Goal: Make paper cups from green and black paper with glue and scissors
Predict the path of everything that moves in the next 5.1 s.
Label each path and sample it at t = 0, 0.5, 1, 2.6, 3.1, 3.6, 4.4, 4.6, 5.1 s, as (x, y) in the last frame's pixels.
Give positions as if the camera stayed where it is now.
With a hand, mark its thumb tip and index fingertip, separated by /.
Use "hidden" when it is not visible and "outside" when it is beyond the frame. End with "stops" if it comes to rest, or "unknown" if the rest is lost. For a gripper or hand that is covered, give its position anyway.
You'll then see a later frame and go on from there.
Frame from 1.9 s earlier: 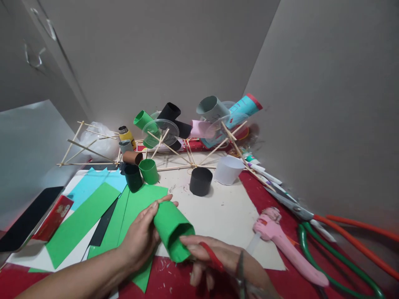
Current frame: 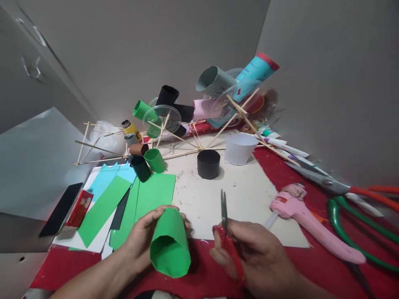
large green paper cup: (170, 243) (152, 242) (151, 251) hidden (154, 259) stops
small red-handled scissors: (226, 235) (198, 234) (192, 243) stops
left hand: (167, 212)/(176, 210) (156, 209)/(165, 214) (156, 215)/(163, 222) unknown
right hand: (204, 244)/(229, 262) (195, 250)/(217, 254) (196, 259)/(206, 260) (201, 258)/(216, 261) (199, 260)/(212, 263) (201, 262)/(213, 263) (202, 256)/(215, 263) stops

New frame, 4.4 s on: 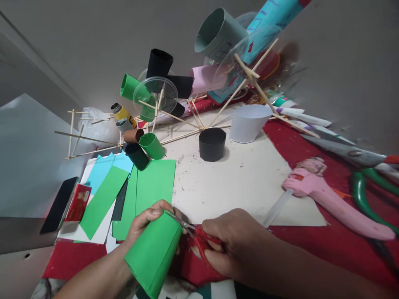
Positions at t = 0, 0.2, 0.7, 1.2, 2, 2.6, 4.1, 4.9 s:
left hand: (157, 210)/(166, 218) (158, 211)/(166, 218) (162, 212)/(173, 218) (159, 210)/(172, 216) (160, 210)/(172, 215) (160, 211)/(171, 214) (166, 210)/(174, 219) (169, 209)/(173, 219)
right hand: (207, 243)/(222, 251) (209, 241)/(222, 251) (209, 244)/(223, 249) (207, 237)/(218, 246) (203, 244)/(217, 253) (208, 241)/(221, 252) (218, 251)/(223, 257) (217, 254)/(223, 259)

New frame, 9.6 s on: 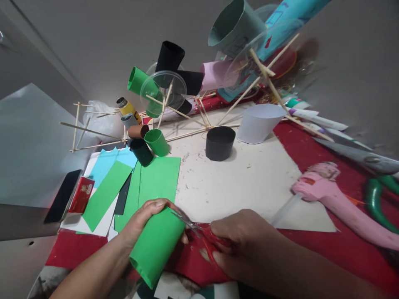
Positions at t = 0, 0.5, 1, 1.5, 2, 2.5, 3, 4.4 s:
large green paper cup: (157, 246) (157, 249) (157, 249) (159, 252) (157, 251) (158, 254) (160, 254) (158, 238)
left hand: (166, 202)/(182, 221) (168, 204)/(183, 225) (166, 204)/(180, 221) (167, 202)/(181, 221) (166, 202)/(182, 225) (168, 203)/(183, 227) (170, 202)/(185, 226) (160, 200)/(170, 206)
right hand: (222, 246)/(229, 254) (217, 252)/(227, 265) (215, 247)/(227, 259) (222, 256)/(227, 262) (218, 252)/(229, 262) (223, 256)/(233, 262) (223, 253)/(231, 260) (213, 244)/(226, 252)

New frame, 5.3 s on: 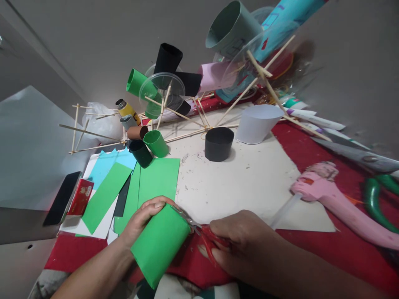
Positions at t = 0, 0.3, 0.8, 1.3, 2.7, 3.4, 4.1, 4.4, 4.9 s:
large green paper cup: (160, 244) (160, 245) (162, 250) (162, 252) (161, 253) (159, 229) (173, 219) (180, 203) (164, 210)
small red-handled scissors: (203, 232) (203, 232) (202, 233) (203, 233) (203, 236) (212, 222) (189, 289) (207, 228) (195, 228)
left hand: (165, 204)/(175, 211) (166, 205)/(175, 212) (169, 208)/(176, 213) (170, 210)/(177, 214) (170, 211)/(179, 216) (161, 192)/(176, 202) (164, 195)/(173, 201) (157, 192)/(174, 196) (155, 193)/(182, 203)
right hand: (220, 244)/(234, 253) (218, 242)/(231, 251) (219, 247)/(229, 256) (221, 249)/(232, 257) (223, 252)/(234, 260) (215, 236)/(237, 248) (193, 287)/(179, 263) (192, 237)/(186, 235) (174, 244)/(178, 230)

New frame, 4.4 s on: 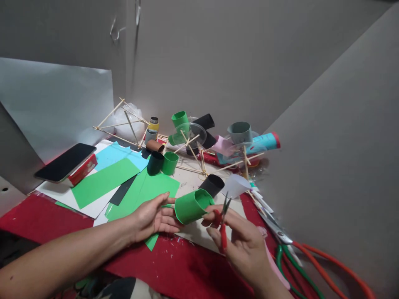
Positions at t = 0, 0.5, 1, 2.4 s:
large green paper cup: (193, 206) (183, 206) (193, 205) (174, 197)
left hand: (169, 193)/(178, 202) (171, 193)/(190, 208) (179, 203)/(185, 191) (182, 214)/(173, 185)
right hand: (207, 226)/(205, 222) (203, 222)/(198, 218) (204, 222)/(206, 224) (221, 224)/(209, 246)

